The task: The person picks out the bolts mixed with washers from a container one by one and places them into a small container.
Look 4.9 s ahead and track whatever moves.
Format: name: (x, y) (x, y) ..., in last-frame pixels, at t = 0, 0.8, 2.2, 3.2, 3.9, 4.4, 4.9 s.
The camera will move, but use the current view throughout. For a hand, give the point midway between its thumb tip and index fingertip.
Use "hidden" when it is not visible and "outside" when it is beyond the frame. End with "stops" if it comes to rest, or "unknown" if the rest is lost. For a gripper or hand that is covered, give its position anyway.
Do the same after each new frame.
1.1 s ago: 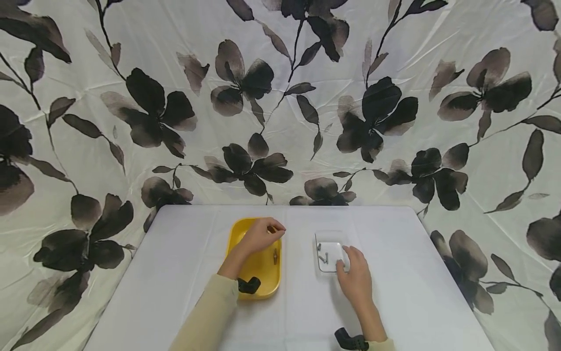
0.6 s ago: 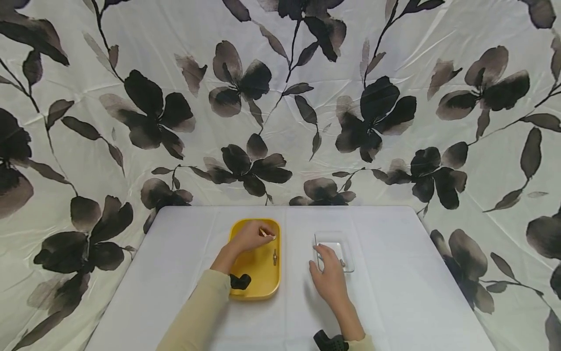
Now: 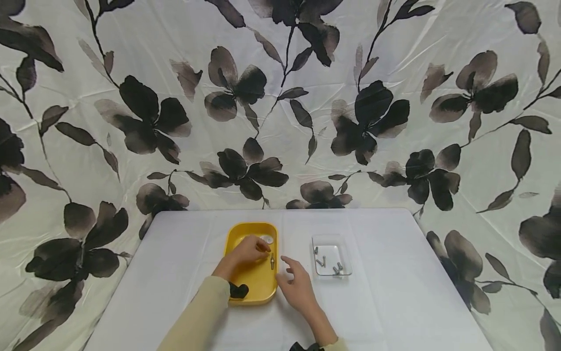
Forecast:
small silver bolt: (272, 257) (272, 259) (267, 254) (268, 249) (274, 244) (285, 239) (299, 238)
left hand: (262, 251) (263, 254) (259, 254) (260, 250) (266, 244) (276, 240) (290, 237)
right hand: (271, 263) (269, 270) (265, 273) (285, 260) (332, 251) (334, 254) (336, 257)

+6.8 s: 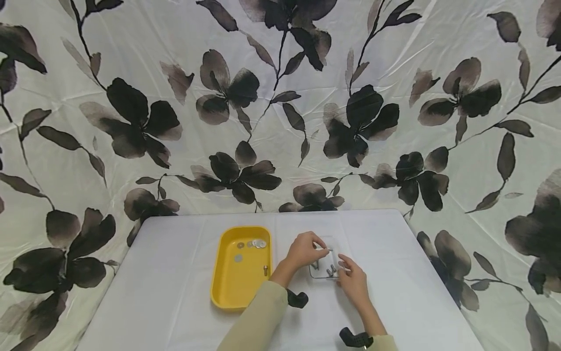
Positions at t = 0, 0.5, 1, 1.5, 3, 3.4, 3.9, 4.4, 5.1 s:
small silver bolt: (330, 251) (322, 270) (322, 270) (322, 270) hidden hidden hidden hidden hidden
small silver bolt: (266, 270) (266, 270) (266, 270) (266, 270) (266, 270) (266, 271) (264, 271) (261, 268) (261, 259)
left hand: (318, 248) (312, 248) (297, 242) (279, 242) (258, 263) (258, 266) (256, 269) (252, 266) (253, 260)
right hand: (330, 260) (330, 260) (330, 260) (327, 255) (263, 275) stops

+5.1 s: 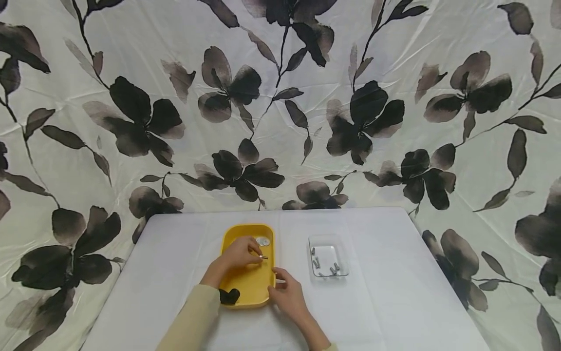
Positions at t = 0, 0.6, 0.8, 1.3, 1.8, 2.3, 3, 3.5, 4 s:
small silver bolt: (264, 257) (267, 248) (270, 248) (283, 247) (300, 248) (312, 249) (328, 252) (336, 254) hidden
left hand: (255, 258) (258, 249) (261, 249) (273, 249) (290, 249) (302, 248) (318, 252) (324, 253) (325, 254)
right hand: (263, 276) (270, 269) (284, 263) (318, 253) (332, 253) (333, 260) stops

